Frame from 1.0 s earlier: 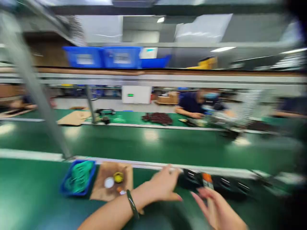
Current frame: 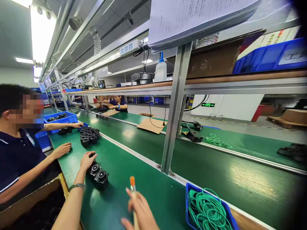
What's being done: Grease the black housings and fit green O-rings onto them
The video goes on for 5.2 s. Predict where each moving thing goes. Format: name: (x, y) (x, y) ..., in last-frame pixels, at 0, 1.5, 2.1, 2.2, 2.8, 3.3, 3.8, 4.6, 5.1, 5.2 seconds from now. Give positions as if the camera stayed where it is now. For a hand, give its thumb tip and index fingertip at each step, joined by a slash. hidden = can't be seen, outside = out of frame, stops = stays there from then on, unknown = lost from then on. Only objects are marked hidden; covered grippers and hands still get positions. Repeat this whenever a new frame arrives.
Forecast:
black round housing: (101, 180) outside outside outside outside outside outside outside outside outside
black round housing: (95, 171) outside stops
black round housing: (91, 165) outside stops
black round housing: (92, 156) (139, 211) stops
left hand: (97, 153)/(95, 151) outside outside outside outside outside outside outside outside outside

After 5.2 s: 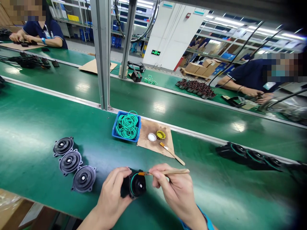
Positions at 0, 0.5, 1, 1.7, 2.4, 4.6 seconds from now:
wooden-handled brush: (164, 172) (163, 174) (153, 182) (154, 194) (151, 181) (181, 128)
black round housing: (134, 184) (135, 185) (134, 183) (136, 181) (132, 181) (230, 147)
black round housing: (84, 179) (84, 179) (84, 179) (84, 179) (84, 179) (117, 175)
green O-ring: (137, 184) (138, 184) (138, 183) (139, 180) (136, 180) (233, 144)
left hand: (135, 188)/(131, 174) (134, 187)/(132, 175) (134, 187)/(134, 174) (133, 186)/(135, 174) (135, 185)/(133, 173) (120, 178)/(118, 157)
right hand: (155, 169)/(153, 187) (153, 169)/(155, 189) (145, 179)/(145, 195) (147, 192)/(146, 203) (145, 178)/(144, 196) (183, 123)/(171, 127)

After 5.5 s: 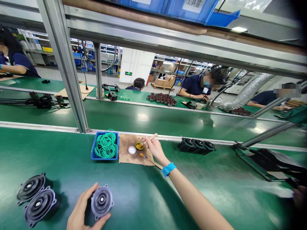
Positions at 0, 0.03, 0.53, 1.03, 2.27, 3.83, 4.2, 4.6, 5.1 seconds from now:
wooden-handled brush: (148, 141) (148, 141) (148, 143) (154, 151) (157, 143) (121, 140) (119, 183) (122, 193) (120, 204)
black round housing: (102, 201) (102, 201) (102, 202) (101, 202) (101, 203) (99, 209) (99, 215) (98, 215) (105, 206)
green O-ring: hidden hidden hidden hidden hidden (106, 144) (106, 205) (108, 206) (110, 203)
left hand: (104, 208)/(96, 187) (104, 208)/(96, 187) (105, 208)/(96, 186) (105, 208)/(96, 186) (105, 208)/(97, 186) (111, 217)/(101, 188) (112, 221)/(101, 192) (109, 221)/(104, 201) unknown
right hand: (145, 134)/(143, 142) (145, 134)/(143, 142) (145, 142)/(142, 146) (152, 151)/(148, 152) (154, 139)/(151, 142) (112, 145)/(117, 149) (108, 191)/(117, 193) (113, 229)/(122, 211) (118, 216)/(116, 218)

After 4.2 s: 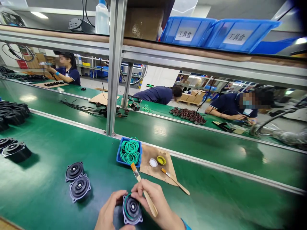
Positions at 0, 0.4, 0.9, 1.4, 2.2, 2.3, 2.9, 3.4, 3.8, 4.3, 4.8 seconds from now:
wooden-handled brush: (144, 190) (147, 201) (142, 213) (163, 205) (156, 198) (155, 197) (152, 191) (159, 197) (154, 201) outside outside
black round housing: (132, 210) (132, 212) (129, 210) (129, 210) (128, 210) (128, 211) (132, 220) (133, 220) (134, 220) (132, 216) (130, 213)
green O-ring: (130, 207) (132, 210) (129, 210) (129, 210) (130, 210) (130, 210) (133, 219) (135, 221) (137, 221) (136, 214) (131, 213)
left hand: (134, 226)/(126, 193) (132, 225)/(127, 203) unknown
right hand: (133, 194)/(142, 199) outside/(146, 219) (140, 225)/(137, 226) (156, 211)/(152, 208) (154, 190)/(153, 200) (152, 189)/(151, 198) (151, 187)/(148, 198) (153, 191)/(155, 207) (149, 198)/(149, 208) outside outside

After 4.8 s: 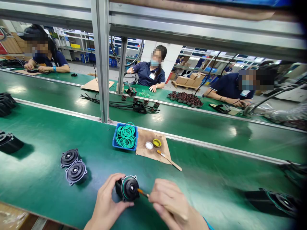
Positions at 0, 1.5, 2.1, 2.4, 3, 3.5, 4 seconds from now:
wooden-handled brush: (161, 203) (209, 145) (133, 123) (142, 122) (134, 168) (140, 189) (141, 188)
black round housing: (128, 188) (223, 166) stops
black round housing: (76, 172) hidden (116, 185) (118, 184) (116, 184) (118, 183) (118, 182)
green O-ring: (130, 188) (228, 164) stops
green O-ring: hidden hidden hidden (129, 129) (117, 184) stops
right hand: (159, 205)/(150, 207) (190, 145)/(197, 149) (130, 130)/(129, 131) (133, 127)/(138, 131) (119, 186)/(130, 179) (129, 194)/(130, 196) (131, 193)/(128, 198)

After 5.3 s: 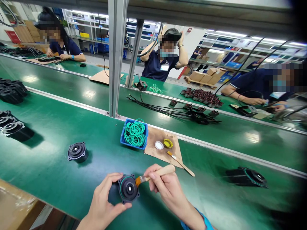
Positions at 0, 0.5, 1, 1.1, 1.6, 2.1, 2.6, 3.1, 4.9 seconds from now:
wooden-handled brush: (155, 175) (154, 187) (159, 179) (157, 180) (151, 214) (166, 199) (151, 189) (161, 192) (251, 173)
black round housing: (128, 188) (133, 195) (136, 194) (136, 195) (134, 188) (129, 186) (137, 199) (138, 203) (226, 168)
green O-ring: (128, 188) (135, 196) (139, 194) (139, 195) (136, 187) (129, 185) (137, 198) (138, 202) (228, 166)
left hand: (131, 201)/(123, 180) (136, 206)/(130, 185) (139, 200)/(132, 186) (139, 200)/(133, 186) (136, 197)/(130, 182) (129, 197)/(124, 177) (137, 217)/(132, 184) (138, 225)/(134, 188) unknown
right hand: (149, 171)/(149, 193) (149, 188)/(142, 195) (149, 176)/(148, 190) (147, 178)/(146, 191) (142, 227)/(141, 216) (165, 207)/(153, 200) outside/(146, 201) outside/(156, 202) (222, 167)/(235, 170)

